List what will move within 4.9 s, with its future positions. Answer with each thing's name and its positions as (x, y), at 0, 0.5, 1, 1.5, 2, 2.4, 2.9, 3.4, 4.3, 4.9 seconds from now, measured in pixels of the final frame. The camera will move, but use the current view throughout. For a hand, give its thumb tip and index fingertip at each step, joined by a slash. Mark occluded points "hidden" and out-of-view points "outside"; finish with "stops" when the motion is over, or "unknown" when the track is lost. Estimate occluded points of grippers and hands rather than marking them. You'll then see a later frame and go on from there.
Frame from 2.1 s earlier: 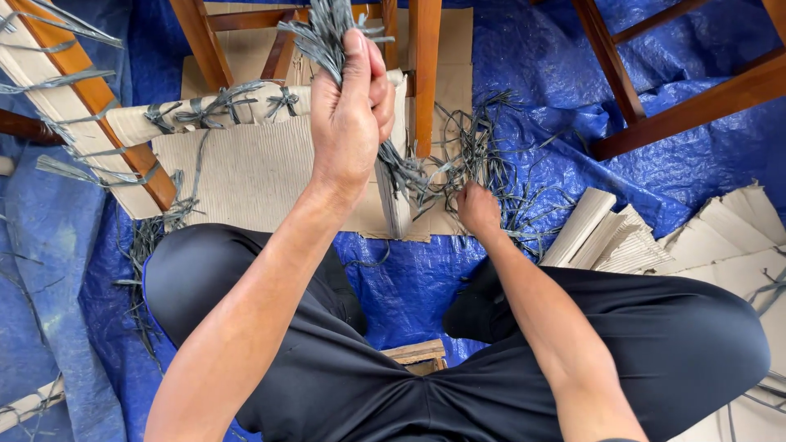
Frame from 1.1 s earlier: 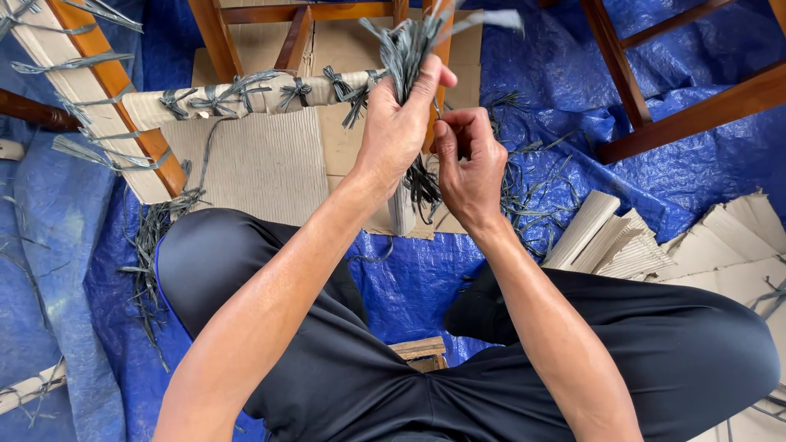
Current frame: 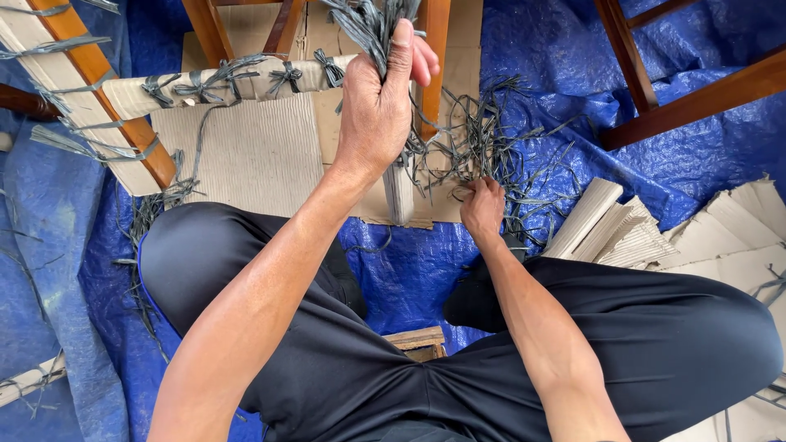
bundle of grey plastic strips: (387, 64) (393, 70) (393, 75) (398, 73) (400, 74) (377, 59) (365, 63) (375, 71) (401, 81) (359, 57)
single grey plastic strip: hidden (476, 184) (476, 148) (495, 75) (423, 118) (418, 119) hidden hidden hidden hidden
wide grey plastic strip: hidden hidden hidden hidden hidden hidden hidden hidden (425, 93) (418, 13)
left hand: (405, 25)/(419, 89) (410, 38)/(422, 96) (416, 39)/(428, 97) (432, 38)/(441, 82) (439, 46)/(438, 81) (400, 14)/(411, 62) (392, 31)/(406, 83) (404, 47)/(409, 99) (453, 58)/(441, 82) (374, 19)/(388, 81)
right hand: (471, 191)/(470, 184) (478, 189)/(481, 184) (474, 153)/(475, 152) (483, 99)/(485, 96) (432, 140)/(430, 130) (429, 158)/(429, 153) (458, 189)/(454, 183) (429, 196)/(432, 182) (432, 116)/(432, 107) (420, 157)/(415, 156)

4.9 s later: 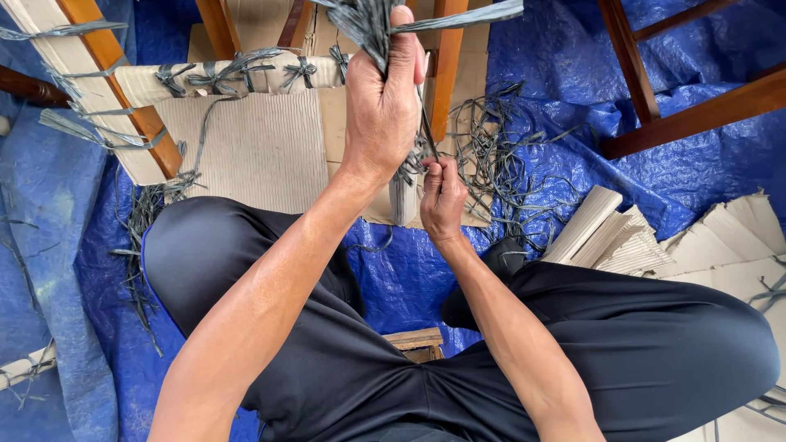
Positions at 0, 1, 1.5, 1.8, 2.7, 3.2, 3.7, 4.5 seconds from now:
bundle of grey plastic strips: (387, 64) (402, 75) (404, 76) (418, 83) (406, 75) (400, 74) (400, 75) (421, 96)
wide grey plastic strip: (442, 22) (470, 65) (471, 67) (477, 101) (473, 73) (464, 74) (466, 75) (468, 121)
single grey plastic strip: hidden (471, 166) (516, 89) (483, 86) (446, 126) hidden hidden hidden
left hand: (406, 27)/(413, 88) (429, 45)/(428, 106) (432, 47)/(438, 97) (457, 57)/(458, 76) (436, 53)/(444, 82) (429, 47)/(442, 95) (429, 49)/(439, 98) (463, 75)/(459, 97)
right hand: (433, 163)/(428, 162) (468, 170)/(468, 164) (501, 104)/(502, 113) (472, 103)/(472, 115) (436, 132)/(437, 135) (450, 195)/(448, 188) (443, 191)/(448, 178) (445, 126)/(456, 120)

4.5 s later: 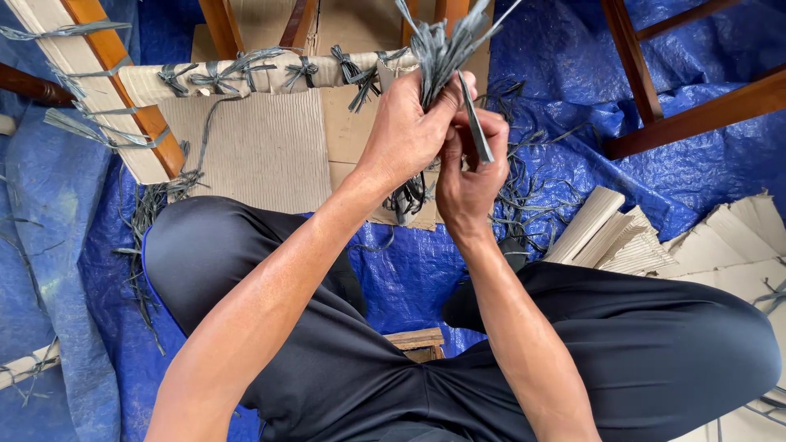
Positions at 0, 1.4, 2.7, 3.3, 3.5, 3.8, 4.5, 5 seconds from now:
bundle of grey plastic strips: (427, 96) (377, 64) (411, 79) (431, 97) (404, 74) (381, 65) (394, 70) (403, 80)
wide grey plastic strip: (474, 120) (442, 44) (476, 75) (479, 125) (464, 68) (448, 60) (448, 88) (464, 74)
single grey plastic strip: hidden hidden (495, 150) (457, 118) (430, 122) (431, 128) hidden hidden
left hand: (469, 75)/(465, 97) (397, 29)/(417, 78) (441, 47)/(449, 97) (475, 82)/(463, 104) (444, 47)/(440, 88) (411, 31)/(422, 80) (420, 47)/(435, 79) (432, 44)/(436, 86)
right hand: (451, 125)/(462, 119) (462, 149)/(459, 141) (489, 150)/(490, 156) (456, 128)/(460, 124) (432, 140)/(432, 138) (435, 156)/(432, 154) (456, 208)/(461, 198) (478, 138)/(480, 132)

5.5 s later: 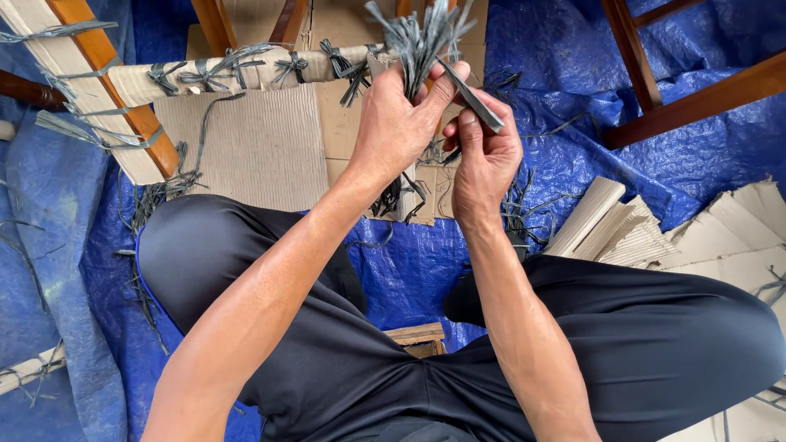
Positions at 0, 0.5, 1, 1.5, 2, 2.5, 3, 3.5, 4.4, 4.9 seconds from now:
bundle of grey plastic strips: (411, 88) (395, 82) (415, 95) (423, 105) (421, 104) (426, 106) (386, 70) (372, 71) (383, 77) (375, 122)
tangle of loose grey plastic strips: (522, 203) (522, 203) (522, 203) (522, 203) (522, 203) (522, 203) (522, 203) (522, 203) (522, 203) (473, 198)
wide grey plastic strip: (472, 98) (459, 73) (470, 104) (480, 120) (474, 124) (459, 130) (446, 57) (431, 56) (453, 49) (435, 54)
single grey plastic strip: (457, 147) (506, 90) (472, 75) (493, 89) (545, 74) (478, 94) (433, 113) hidden hidden hidden
left hand: (461, 70)/(441, 91) (427, 48)/(435, 79) (457, 79)/(458, 95) (466, 101)/(461, 120) (470, 91)/(460, 107) (472, 103)/(456, 95) (410, 48)/(420, 72) (393, 45)/(407, 87) (400, 32)/(413, 75) (367, 22)/(376, 86)
right hand: (466, 109)/(469, 92) (513, 114)/(523, 97) (470, 121)/(475, 108) (500, 94)/(491, 99) (552, 96)/(528, 104) (467, 111)/(466, 118) (421, 140)/(415, 142) (521, 201)/(548, 199) (509, 181)/(519, 186) (514, 223)/(533, 235)

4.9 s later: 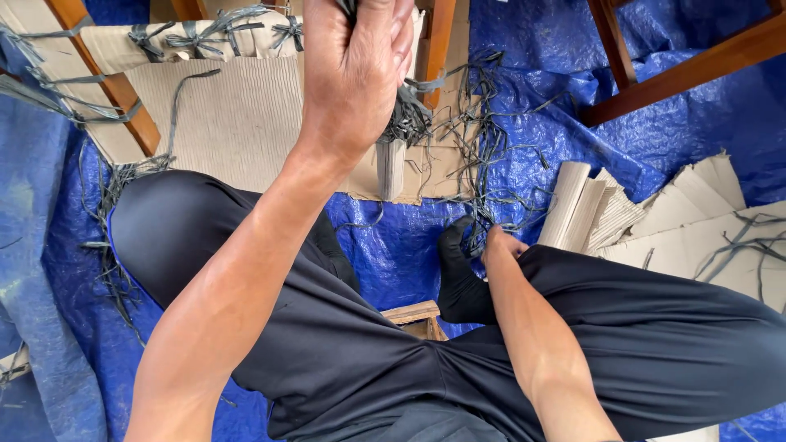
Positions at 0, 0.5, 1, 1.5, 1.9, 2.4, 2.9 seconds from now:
bundle of grey plastic strips: (387, 86) (339, 54) (317, 42) (342, 45) (424, 45) (457, 50) (412, 52)
tangle of loose grey plastic strips: (479, 172) (481, 150) (469, 154) (464, 122) (506, 141) (517, 121) (515, 92)
wide grey plastic strip: (452, 13) (434, 16) outside (428, 14) (508, 25) (553, 29) (511, 25)
left hand: outside/(387, 48) outside/(371, 62) outside/(362, 45) (372, 1)/(395, 52) (456, 8)/(462, 67) (500, 8)/(501, 68) (449, 10)/(459, 74)
right hand: (501, 204)/(518, 216) (473, 183)/(491, 175) (455, 209)/(486, 204) (477, 150)/(486, 149) (522, 185)/(534, 188) (488, 169)/(492, 169) (507, 120)/(507, 127)

